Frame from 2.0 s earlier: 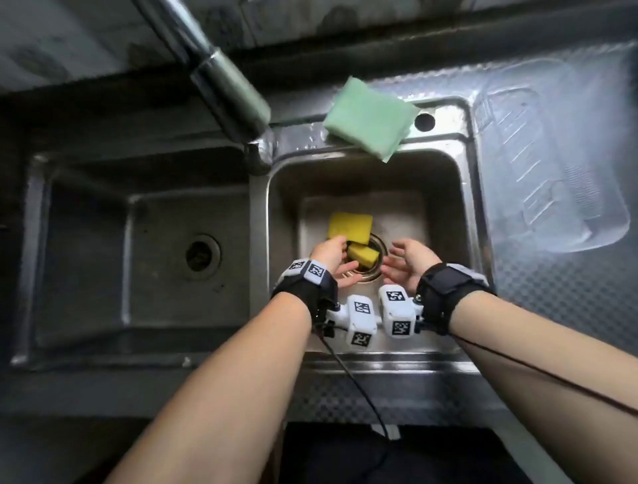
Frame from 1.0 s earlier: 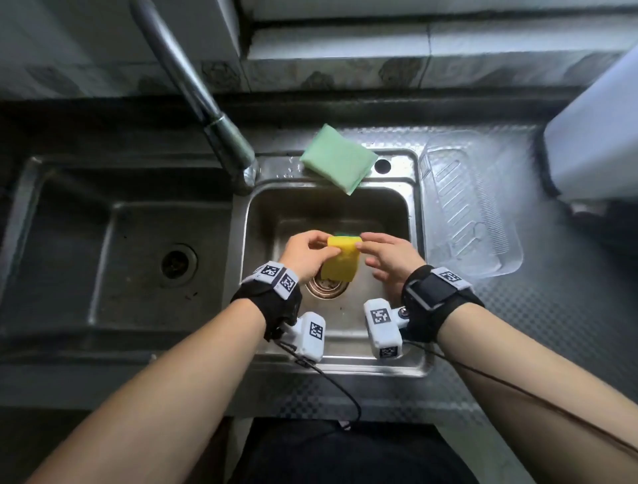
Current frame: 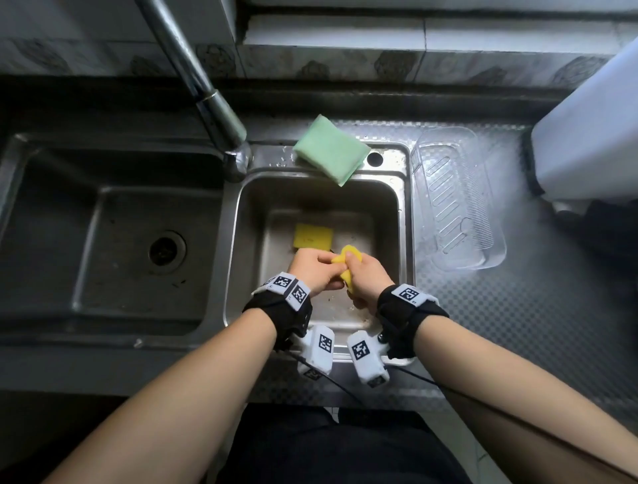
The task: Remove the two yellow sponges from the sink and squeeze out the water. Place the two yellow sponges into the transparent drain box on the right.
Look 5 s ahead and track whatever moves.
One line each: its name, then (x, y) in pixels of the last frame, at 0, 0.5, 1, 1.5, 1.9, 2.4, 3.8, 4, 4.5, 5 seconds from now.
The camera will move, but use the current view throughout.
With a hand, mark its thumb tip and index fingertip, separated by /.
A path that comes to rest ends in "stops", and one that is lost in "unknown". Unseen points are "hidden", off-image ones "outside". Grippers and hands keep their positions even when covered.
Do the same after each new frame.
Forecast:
yellow sponge: (348, 263) (370, 217) (447, 169) (449, 144) (443, 142) stops
yellow sponge: (313, 237) hidden hidden hidden hidden hidden (332, 246) (336, 245) (339, 235) (334, 247)
left hand: (344, 268)/(348, 267) (366, 214)/(359, 210) (441, 168)/(435, 155) (451, 152)/(455, 142) (450, 151)/(441, 138) (389, 156)/(383, 149) (320, 247)/(315, 239) (330, 257)/(325, 247) (314, 248)/(316, 248) (324, 241)/(329, 247)
right hand: (349, 251)/(339, 267) (377, 215)/(379, 213) (468, 175)/(464, 158) (461, 155)/(455, 147) (459, 164)/(458, 142) (457, 145)/(457, 132) (341, 235)/(340, 232) (330, 248)/(325, 230) (320, 225)/(323, 251) (321, 228)/(319, 242)

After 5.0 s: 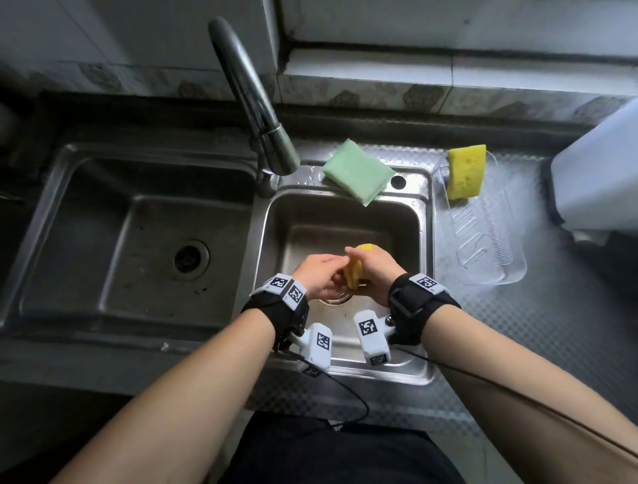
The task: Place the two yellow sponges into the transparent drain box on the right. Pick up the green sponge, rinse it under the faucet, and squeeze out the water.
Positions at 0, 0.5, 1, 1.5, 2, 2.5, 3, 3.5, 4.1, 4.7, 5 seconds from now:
yellow sponge: (357, 264) (394, 222) (483, 190) stops
light green sponge: (357, 172) (357, 172) (357, 172) (357, 172) (380, 180) (358, 240) (375, 165) (292, 175) (354, 177) (282, 215) (246, 268)
left hand: (348, 259)/(352, 264) (388, 222)/(380, 208) (480, 181)/(479, 167) (414, 185)/(406, 197) (373, 198)/(371, 202) (346, 271)/(342, 276) (278, 284)/(281, 281) (255, 276)/(259, 274) (293, 251)/(296, 250) (258, 226)/(256, 209) (241, 288)/(253, 261)
right hand: (347, 246)/(345, 259) (410, 228)/(412, 220) (501, 204)/(501, 207) (494, 198)/(488, 204) (430, 204)/(427, 210) (355, 237)/(360, 232) (379, 182)/(377, 155) (300, 196)/(296, 175) (358, 199)/(352, 181) (284, 227)/(283, 212) (246, 287)/(241, 272)

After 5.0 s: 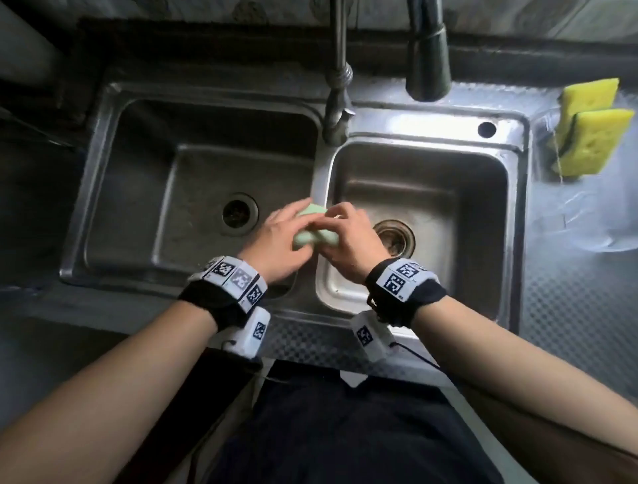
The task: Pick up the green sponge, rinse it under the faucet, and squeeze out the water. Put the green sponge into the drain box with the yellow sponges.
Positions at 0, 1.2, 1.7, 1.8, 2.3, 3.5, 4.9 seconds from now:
light green sponge: (315, 226) (545, 280) (539, 154) (529, 145) (429, 174) outside outside
transparent plastic drain box: (594, 177) (594, 177) (594, 177) (594, 177) (594, 177) (594, 177) outside
left hand: (313, 246)/(324, 218) (515, 298)/(514, 263) (523, 176)/(511, 150) (508, 164)/(505, 139) (418, 196)/(409, 166) outside/(630, 149) (571, 138)/(604, 141)
right hand: (317, 246)/(309, 229) (576, 352)/(588, 328) (589, 353)/(608, 335) (586, 354)/(602, 337) (563, 322)/(572, 309) outside outside

